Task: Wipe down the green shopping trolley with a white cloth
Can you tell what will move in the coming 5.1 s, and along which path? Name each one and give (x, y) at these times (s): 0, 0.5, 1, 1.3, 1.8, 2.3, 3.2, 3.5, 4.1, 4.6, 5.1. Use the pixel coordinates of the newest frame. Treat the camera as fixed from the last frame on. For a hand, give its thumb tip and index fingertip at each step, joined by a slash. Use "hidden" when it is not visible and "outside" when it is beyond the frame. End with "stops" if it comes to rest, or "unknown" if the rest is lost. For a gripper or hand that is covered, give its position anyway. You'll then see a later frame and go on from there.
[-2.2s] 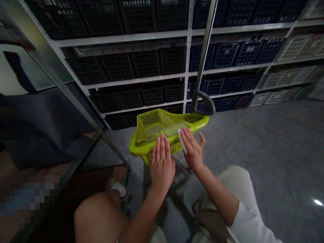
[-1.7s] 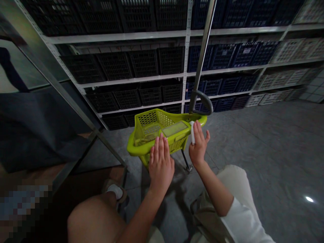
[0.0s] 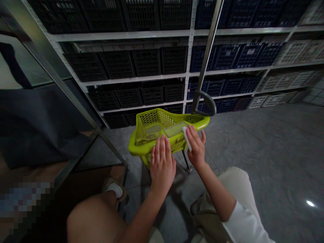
white cloth: (186, 137) (196, 134) (196, 133) (186, 138) (194, 136) (196, 134) (194, 135) (190, 136) (189, 137) (175, 144) (174, 146)
right hand: (190, 145)/(185, 130) (195, 142)/(193, 126) (195, 143)/(195, 125) (189, 147)/(185, 130) (194, 146)/(192, 128) (196, 145)/(195, 125) (195, 148)/(191, 126) (193, 147)/(186, 127) (192, 146)/(189, 127) (185, 148)/(179, 133) (184, 151)/(178, 136)

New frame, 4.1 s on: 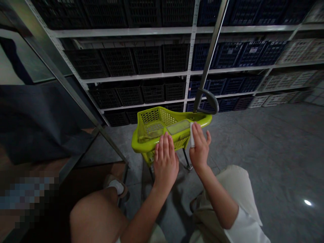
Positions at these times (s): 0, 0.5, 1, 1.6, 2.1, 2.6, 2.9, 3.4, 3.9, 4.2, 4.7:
white cloth: (192, 134) (178, 141) (177, 143) (198, 131) (201, 130) (201, 129) (174, 138) (178, 139) (188, 137) (175, 139) (173, 142)
right hand: (195, 143)/(192, 125) (187, 146)/(182, 130) (186, 148)/(180, 133) (198, 141)/(196, 122) (200, 141)/(198, 122) (201, 140)/(198, 121) (186, 150)/(176, 133) (189, 149)/(180, 131) (194, 146)/(187, 128) (189, 149)/(180, 130) (186, 148)/(175, 132)

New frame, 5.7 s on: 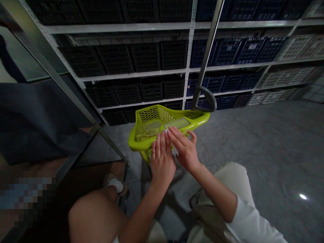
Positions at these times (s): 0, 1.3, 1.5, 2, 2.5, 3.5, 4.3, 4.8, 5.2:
green shopping trolley: (164, 126) (164, 126) (163, 126) (165, 127) (164, 127) (159, 133) stops
white cloth: (171, 143) (194, 130) (172, 143) (185, 134) (195, 128) (192, 138) (185, 145) (200, 133) (202, 134)
left hand: (168, 151)/(167, 133) (169, 151)/(168, 133) (168, 151)/(168, 133) (168, 152)/(168, 133) (169, 151)/(168, 133) (184, 149)/(187, 128) (177, 151)/(179, 131) (179, 151)/(181, 131) (179, 150)/(182, 131)
right hand: (177, 147)/(165, 132) (195, 138)/(191, 120) (182, 145)/(173, 130) (191, 141)/(185, 124) (195, 138)/(190, 120) (200, 142)/(189, 125) (195, 147)/(189, 130) (200, 143)/(195, 125) (201, 144)/(197, 126)

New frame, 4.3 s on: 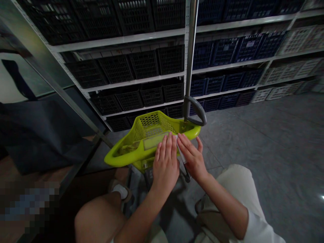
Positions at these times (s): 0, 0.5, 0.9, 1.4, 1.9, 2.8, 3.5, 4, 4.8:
white cloth: (180, 150) (196, 137) (197, 138) (180, 145) (186, 142) (193, 138) (197, 137) (195, 138) (191, 141)
right hand: (191, 151)/(183, 135) (197, 146)/(189, 130) (198, 147)/(191, 130) (193, 150)/(184, 134) (192, 148)/(185, 132) (194, 145)/(191, 130) (197, 145)/(193, 130) (198, 144)/(194, 130) (195, 146)/(188, 133)

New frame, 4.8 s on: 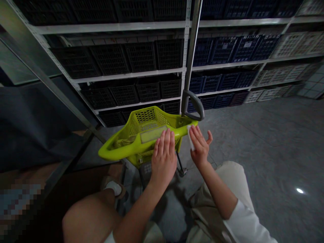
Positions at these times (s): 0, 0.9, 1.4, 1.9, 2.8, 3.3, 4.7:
white cloth: (190, 138) (189, 139) (193, 136) (194, 134) (185, 140) (177, 136) (194, 134)
right hand: (193, 142)/(188, 129) (193, 144)/(187, 131) (195, 142)/(190, 128) (196, 142)/(192, 126) (191, 144)/(186, 131) (185, 146)/(178, 134) (194, 140)/(191, 127)

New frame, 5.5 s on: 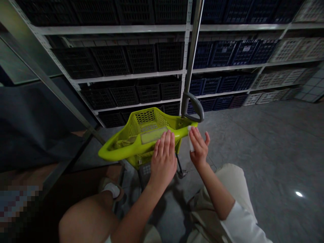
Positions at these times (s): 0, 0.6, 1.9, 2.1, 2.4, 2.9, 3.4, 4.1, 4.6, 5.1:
green shopping trolley: (150, 136) (149, 137) (147, 136) (151, 134) (152, 134) (163, 138) (167, 141) (160, 139) stops
white cloth: (190, 138) (176, 145) (201, 129) (194, 142) (177, 152) (164, 149) (179, 152) (184, 148) (163, 151) (151, 156)
left hand: (173, 154)/(173, 133) (173, 153)/(173, 133) (171, 153)/(163, 136) (157, 152)/(153, 139) (124, 141)/(130, 139) (123, 162)/(126, 150) (145, 156)/(151, 145) (145, 156)/(150, 142) (144, 159)/(146, 142) (147, 159)/(147, 143)
right hand: (192, 145)/(188, 132) (187, 146)/(181, 133) (194, 127)/(189, 126) (187, 136)/(179, 134) (176, 150)/(167, 140) (173, 155)/(158, 142) (184, 156)/(174, 145) (187, 156)/(179, 141) (170, 157)/(158, 143) (159, 159)/(147, 144)

